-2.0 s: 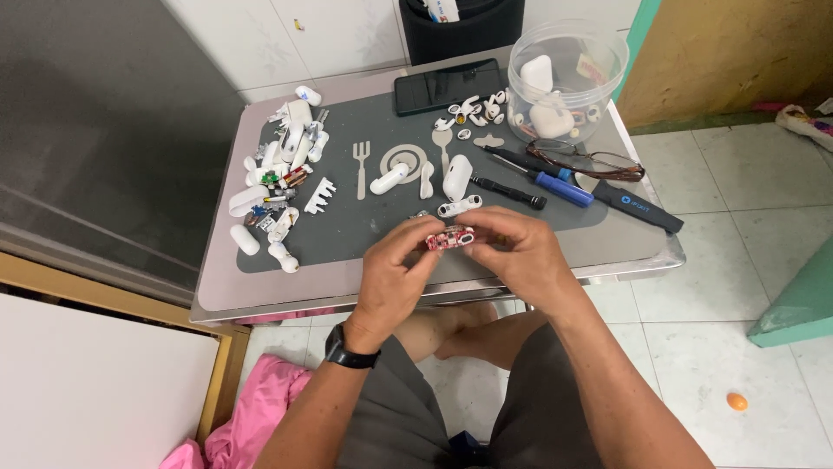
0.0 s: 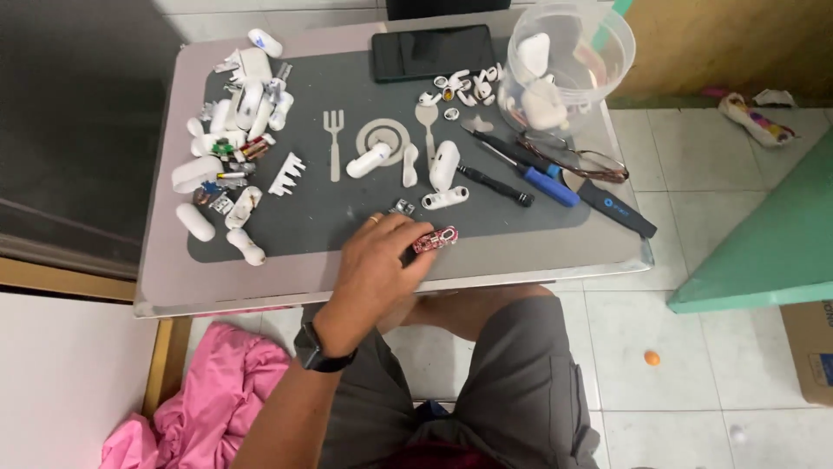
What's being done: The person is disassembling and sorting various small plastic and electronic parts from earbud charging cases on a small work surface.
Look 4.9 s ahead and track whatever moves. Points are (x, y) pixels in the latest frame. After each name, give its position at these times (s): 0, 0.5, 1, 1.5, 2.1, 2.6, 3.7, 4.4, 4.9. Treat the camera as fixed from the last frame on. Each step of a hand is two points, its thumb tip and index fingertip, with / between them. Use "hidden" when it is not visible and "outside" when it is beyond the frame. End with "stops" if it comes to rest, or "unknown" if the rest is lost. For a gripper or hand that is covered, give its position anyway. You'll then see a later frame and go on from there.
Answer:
black precision screwdriver: (492, 184) (492, 184) (491, 191) (527, 192) (579, 190) (577, 194) (570, 194) stops
white oblong case lid with blue mark: (368, 160) (368, 160) (342, 160) (337, 167) stops
left hand: (435, 255)/(433, 233) (402, 222)/(397, 202) (348, 181)/(343, 176) (373, 197)/(368, 192) (378, 229)/(382, 233) (377, 145)/(385, 141) (346, 123)/(334, 128) (362, 129)/(369, 137) (374, 133)/(364, 151)
right hand: (353, 265)/(354, 201) (530, 213)/(531, 195) (511, 209)/(511, 192) (550, 206)/(540, 191) (554, 193)/(586, 145) (561, 181)/(603, 151) stops

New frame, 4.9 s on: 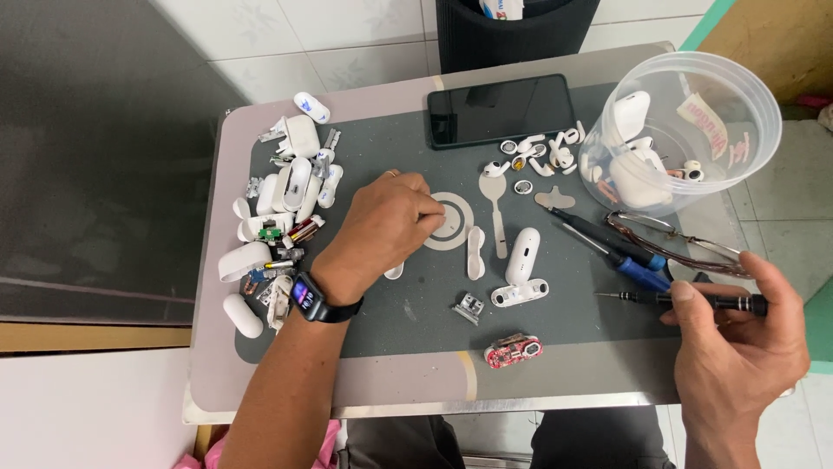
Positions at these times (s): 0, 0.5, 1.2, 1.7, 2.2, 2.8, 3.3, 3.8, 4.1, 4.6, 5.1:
black precision screwdriver: (690, 300) (691, 300) (694, 309) (647, 393) (515, 391) (504, 380) (501, 379) (501, 379) (504, 378) (528, 383) (610, 421)
left hand: (435, 211)/(423, 232) (432, 211)/(423, 229) (425, 301)/(421, 323) (416, 329)/(417, 323) (433, 347)/(440, 337) (430, 358)/(440, 352) (430, 362)/(440, 356) (429, 362)/(440, 356) (424, 361)/(438, 355) (421, 359)/(426, 340) (511, 371)/(500, 335)
right hand: (683, 282)/(742, 258) (686, 283)/(741, 255) (683, 289)/(731, 271) (647, 374)/(692, 363) (510, 381)/(535, 368) (499, 372)/(516, 374) (498, 370)/(513, 371) (497, 369)/(513, 372) (501, 369)/(520, 371) (533, 375)/(556, 376) (605, 405)/(637, 400)

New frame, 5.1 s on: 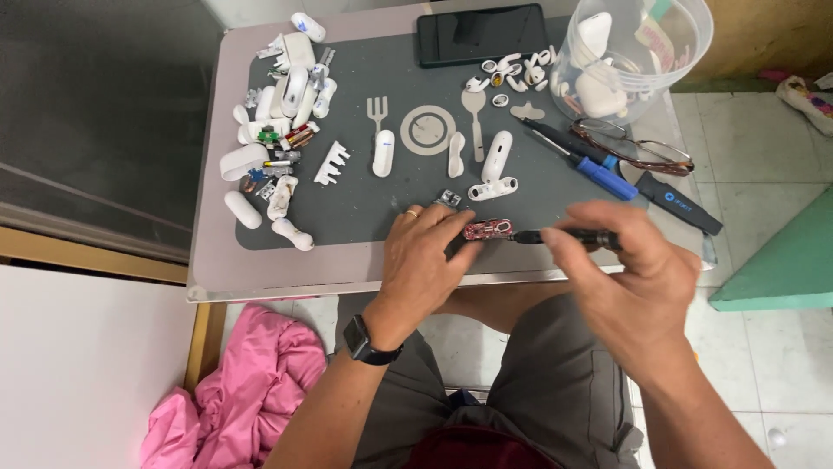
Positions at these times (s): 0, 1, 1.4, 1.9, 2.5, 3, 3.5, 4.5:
black precision screwdriver: (551, 237) (525, 235) (520, 237) (514, 237) (545, 228) (546, 244) (528, 244) (545, 229)
right hand: (548, 228)/(571, 214) (510, 232)/(523, 214) (507, 231)/(520, 214) (502, 237)/(502, 221) (538, 227)/(555, 206) (541, 239)/(563, 222) (519, 241)/(530, 220) (542, 227)/(561, 204)

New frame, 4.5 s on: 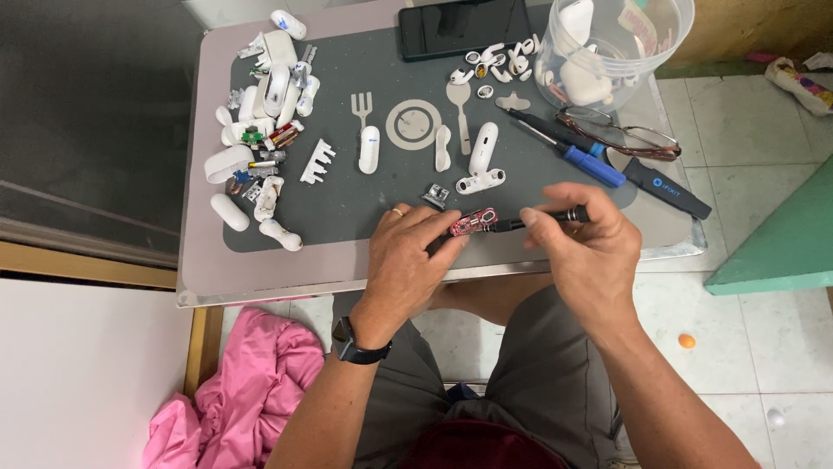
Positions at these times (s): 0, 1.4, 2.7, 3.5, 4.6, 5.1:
black precision screwdriver: (531, 220) (505, 229) (512, 229) (521, 223) stops
right hand: (528, 218)/(546, 194) (499, 227)/(488, 217) (500, 224)/(499, 209) (507, 218)/(514, 198) (515, 224)/(525, 202) (514, 223)/(524, 202)

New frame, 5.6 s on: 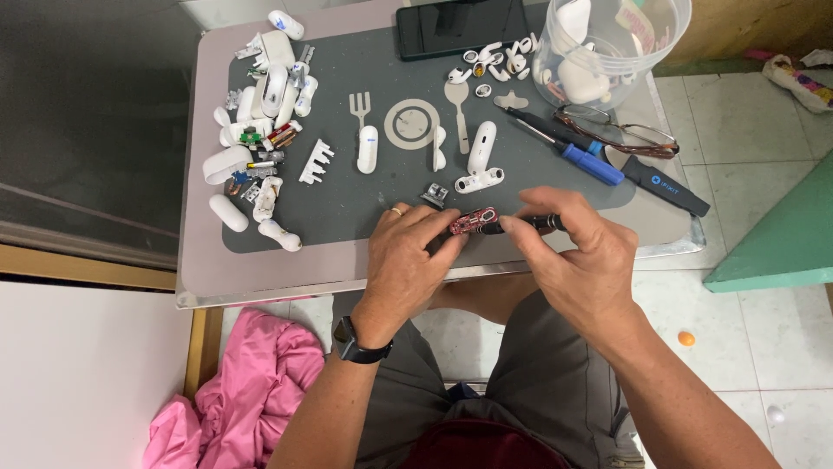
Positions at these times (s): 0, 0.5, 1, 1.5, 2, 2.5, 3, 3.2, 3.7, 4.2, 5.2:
black precision screwdriver: (521, 224) (520, 226) (519, 228) (515, 228) (480, 226) hidden hidden hidden hidden hidden hidden
left hand: (466, 236)/(462, 215) (466, 236)/(462, 216) (468, 236)/(463, 215) (466, 237)/(462, 216) (465, 236)/(462, 219) (462, 229)/(452, 234) (460, 231)/(449, 237) (459, 230)/(448, 237) (454, 233)/(448, 242) (438, 230)/(437, 240) (444, 231)/(441, 223)
right hand: (510, 218)/(524, 194) (508, 220)/(520, 199) (506, 220)/(516, 201) (499, 223)/(505, 205) (468, 230)/(464, 221) (442, 229)/(443, 230) (433, 226)/(442, 221) (439, 237)/(437, 230) (431, 228)/(462, 228) (418, 228)/(391, 215) (438, 236)/(379, 214)

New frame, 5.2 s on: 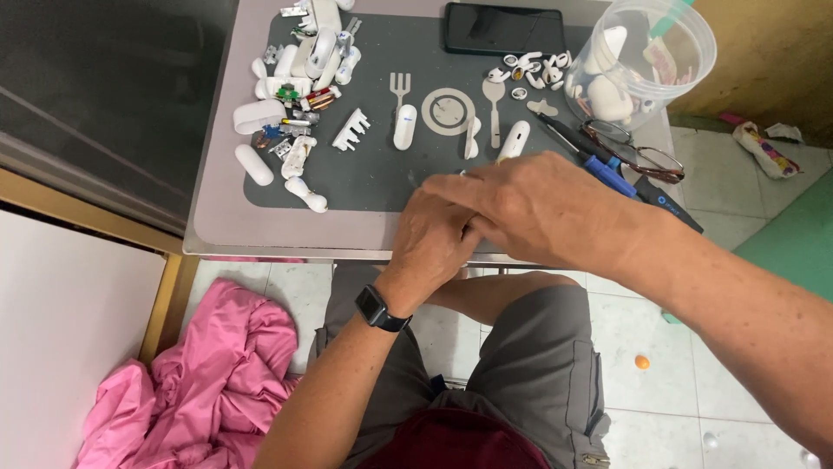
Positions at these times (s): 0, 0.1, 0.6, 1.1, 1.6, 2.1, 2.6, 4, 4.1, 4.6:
black precision screwdriver: hidden hidden hidden hidden (602, 182) (602, 196) (600, 200) (586, 209) stops
left hand: (483, 211)/(478, 205) (484, 212)/(470, 221) (484, 212)/(472, 219) (499, 224)/(498, 200) (493, 220)/(496, 196) (496, 219)/(505, 193) (499, 211)/(499, 185) (500, 214)/(507, 189) stops
right hand: (486, 212)/(434, 182) (478, 215)/(450, 202) (478, 217)/(460, 206) (727, 223)/(832, 158) (610, 187)/(649, 149) (618, 194)/(635, 166) (620, 194)/(634, 170) (592, 199)/(605, 182) stops

